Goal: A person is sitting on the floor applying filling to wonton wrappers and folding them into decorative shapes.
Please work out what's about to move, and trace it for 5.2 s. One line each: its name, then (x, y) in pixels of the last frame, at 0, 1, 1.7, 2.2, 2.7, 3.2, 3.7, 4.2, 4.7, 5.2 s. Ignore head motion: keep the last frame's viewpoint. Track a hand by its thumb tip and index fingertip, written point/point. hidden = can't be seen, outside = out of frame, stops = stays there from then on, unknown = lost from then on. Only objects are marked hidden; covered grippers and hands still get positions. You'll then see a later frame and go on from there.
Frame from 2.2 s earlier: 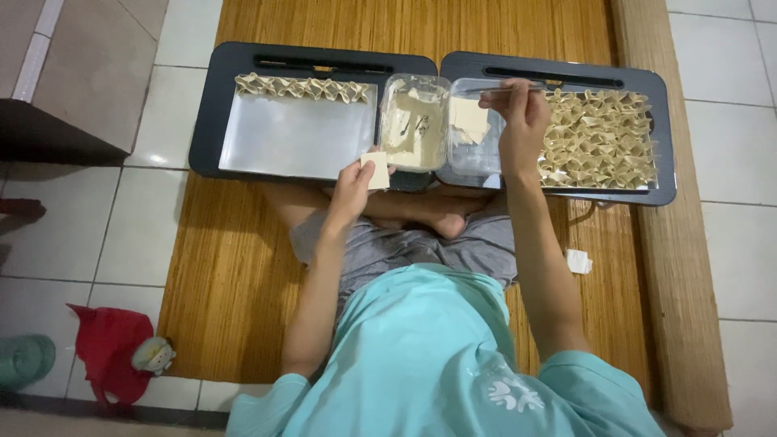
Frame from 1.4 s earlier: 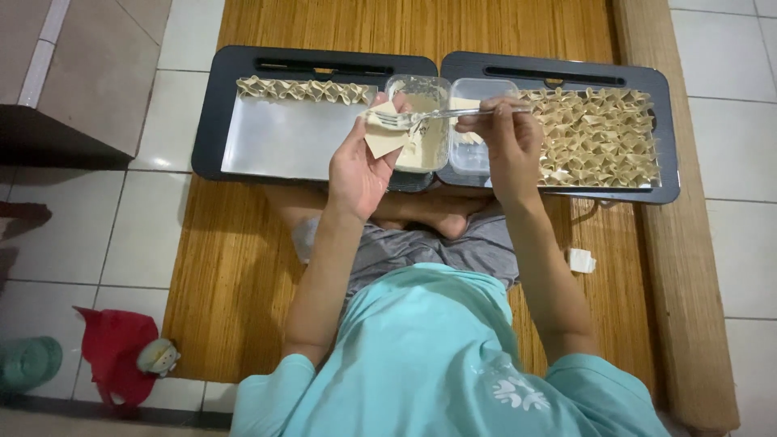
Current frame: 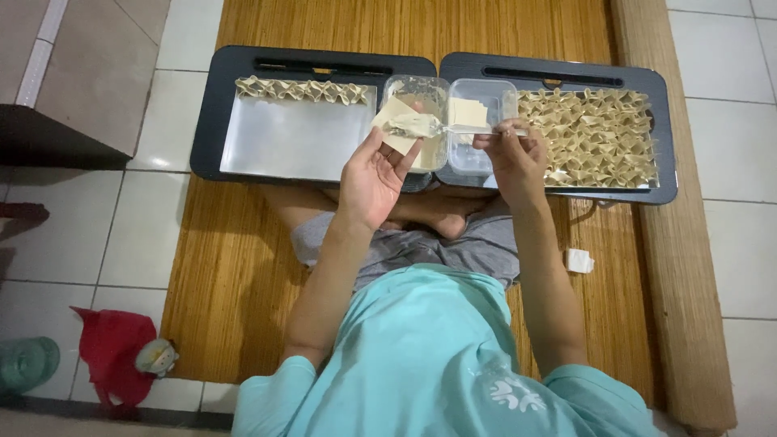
square wonton wrapper: (397, 125) (360, 128) (374, 145) (373, 146) (376, 144) (377, 143) (372, 140) (388, 135) (389, 142) (366, 131)
metal fork: (456, 130) (459, 131) (451, 123) (438, 95) (429, 103) (427, 106) (483, 83) (450, 124) (456, 140) (497, 110)
left hand: (375, 127)/(394, 115) (348, 131)/(360, 111) (363, 148)/(370, 138) (364, 146)/(373, 135) (366, 144)/(377, 135) (366, 142)/(378, 134) (362, 139)/(374, 130) (368, 139)/(383, 130) (370, 142)/(381, 134) (348, 135)/(359, 121)
right hand: (509, 131)/(503, 129) (483, 121)/(474, 120) (462, 107)/(460, 115) (446, 83)/(442, 90) (438, 85)/(427, 102) (451, 82)/(438, 95) (499, 79)/(487, 78) (499, 116)/(493, 122) (502, 130)/(497, 133) (532, 113)/(530, 116)

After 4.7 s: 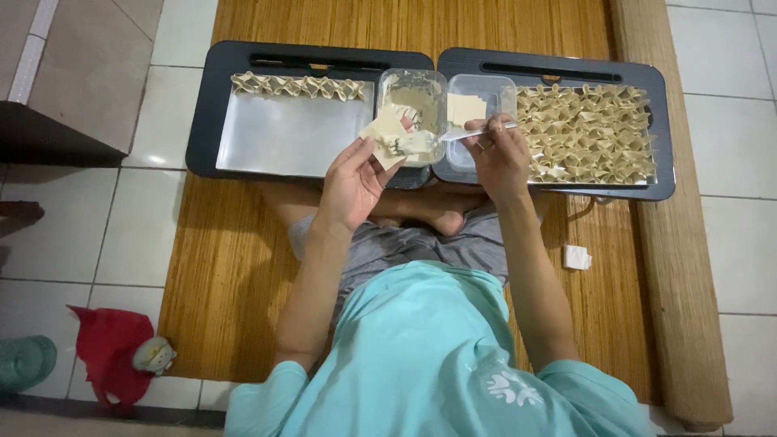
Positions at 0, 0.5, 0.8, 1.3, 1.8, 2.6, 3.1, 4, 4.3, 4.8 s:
square wonton wrapper: (387, 138) (364, 127) (372, 131) (390, 143) (391, 145) (429, 159) (430, 168) (419, 200) (419, 205) (426, 203)
metal fork: (454, 136) (496, 106) (437, 133) (432, 149) stops
left hand: (368, 139)/(379, 130) (346, 131)/(356, 117) (359, 139)/(359, 101) (374, 150)/(369, 115) (393, 171)/(365, 124) (429, 183)/(401, 138) (428, 184)/(398, 155) (424, 210)/(406, 184) (421, 215)/(403, 189) (427, 211)/(398, 174)
right hand: (501, 127)/(496, 129) (531, 109)/(529, 112) (460, 137)/(451, 143) (421, 178)/(430, 160) (404, 181)/(410, 157) (441, 174)/(450, 169) (440, 187)/(450, 183) (430, 213)/(446, 179) (428, 214)/(442, 188) (434, 214)/(449, 179)

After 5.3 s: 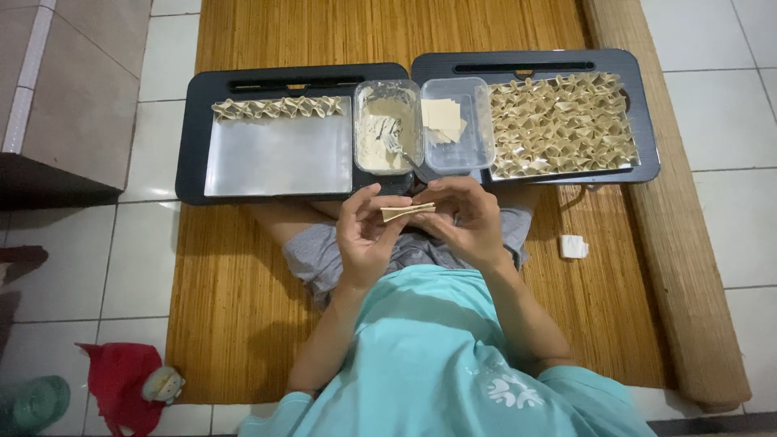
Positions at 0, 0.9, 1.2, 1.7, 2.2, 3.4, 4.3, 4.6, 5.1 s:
square wonton wrapper: (408, 211) (412, 207) (411, 207) (410, 198) (412, 187) (409, 205) (407, 195) (406, 199) (402, 202)
left hand: (407, 216)/(374, 181) (411, 213)/(384, 184) (409, 213)/(384, 183) (416, 211)/(397, 190) (420, 211)/(412, 196) (400, 209)/(392, 198) (419, 228)/(379, 170) (421, 223)/(378, 168) (409, 212)/(381, 182)
right hand: (415, 218)/(426, 184) (418, 210)/(433, 187) (417, 209)/(436, 186) (417, 192)/(449, 172) (408, 200)/(415, 184) (414, 201)/(417, 180) (424, 191)/(439, 179) (423, 196)/(436, 186) (401, 223)/(413, 176)

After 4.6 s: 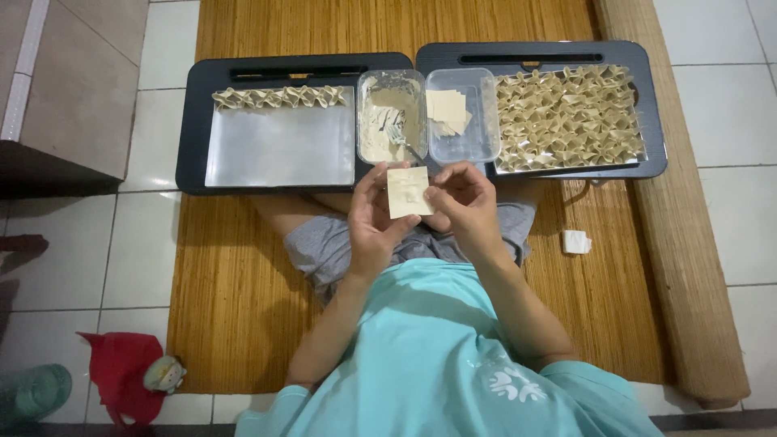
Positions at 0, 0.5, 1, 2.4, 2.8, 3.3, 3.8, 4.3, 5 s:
square wonton wrapper: (409, 192) (405, 195) (410, 193) (406, 198) (407, 200) (405, 197) (405, 204) (407, 211) (421, 198)
left hand: (424, 217)/(381, 160) (412, 206)/(384, 175) (413, 207)/(400, 178) (409, 202)/(404, 185) (410, 202)/(406, 191) (409, 200)/(401, 191) (409, 206)/(402, 196) (412, 209)/(405, 204) (402, 214)/(407, 184)
right hand: (427, 189)/(440, 180) (404, 217)/(417, 169) (415, 199)/(424, 182) (424, 193)/(424, 196) (420, 202)/(423, 193) (426, 197)/(428, 187) (414, 212)/(414, 199) (409, 221)/(411, 201) (422, 198)/(425, 184)

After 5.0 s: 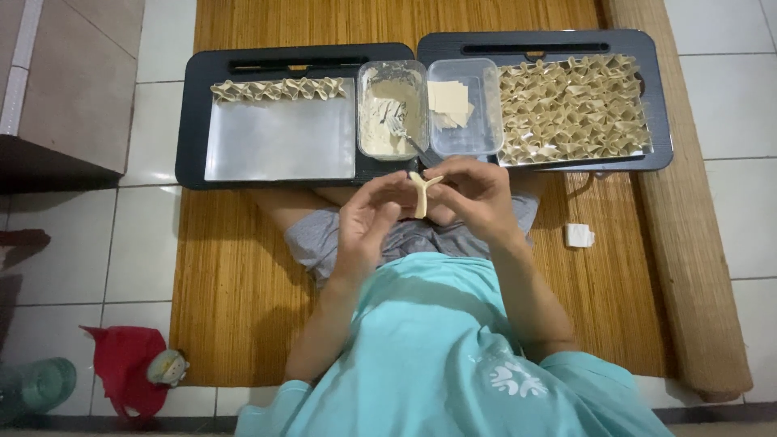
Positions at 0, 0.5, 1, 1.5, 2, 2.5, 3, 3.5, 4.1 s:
square wonton wrapper: (422, 191) (390, 187) (389, 188) (388, 192) (389, 193) (393, 197) (398, 208) (397, 200) (399, 198)
left hand: (403, 207)/(409, 177) (391, 191)/(386, 183) (388, 191)/(384, 185) (389, 194)/(384, 189) (389, 194)/(384, 190) (393, 195)/(385, 193) (387, 208)/(398, 192) (389, 200)/(399, 192) (385, 195)/(396, 190)
right hand: (424, 191)/(427, 176) (405, 208)/(415, 192) (408, 200)/(419, 200) (402, 200)/(405, 193) (405, 200)/(408, 190) (400, 205)/(407, 184) (407, 214)/(406, 193) (414, 204)/(412, 186) (413, 201)/(413, 190)

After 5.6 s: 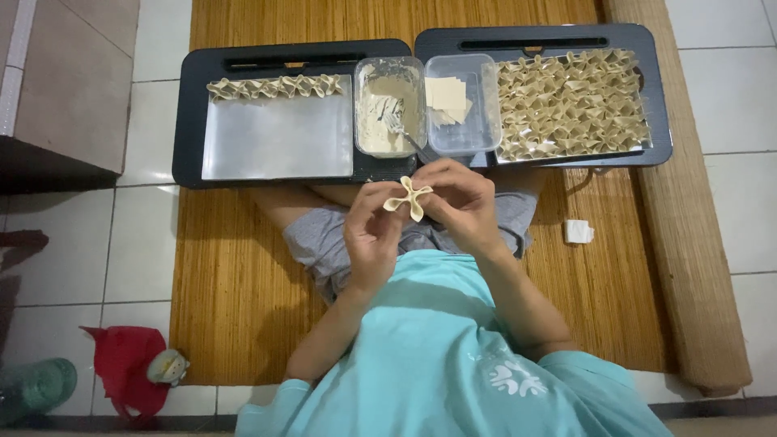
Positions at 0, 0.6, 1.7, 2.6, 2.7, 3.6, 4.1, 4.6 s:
square wonton wrapper: (409, 197) (403, 204) (405, 206) (408, 196) (409, 196) (387, 193) (382, 169) (354, 97)
left hand: (409, 201)/(407, 191) (398, 205)/(395, 197) (398, 205)/(363, 196) (396, 201)/(354, 180) (399, 201)/(352, 179) (383, 198)/(347, 195) (381, 188)/(350, 182) (334, 169)/(328, 157)
right hand: (413, 198)/(415, 183) (412, 201)/(415, 178) (407, 202)/(404, 198) (402, 194)/(407, 187) (402, 195)/(406, 187) (391, 196)/(389, 175) (381, 179)/(382, 167) (360, 95)/(358, 98)

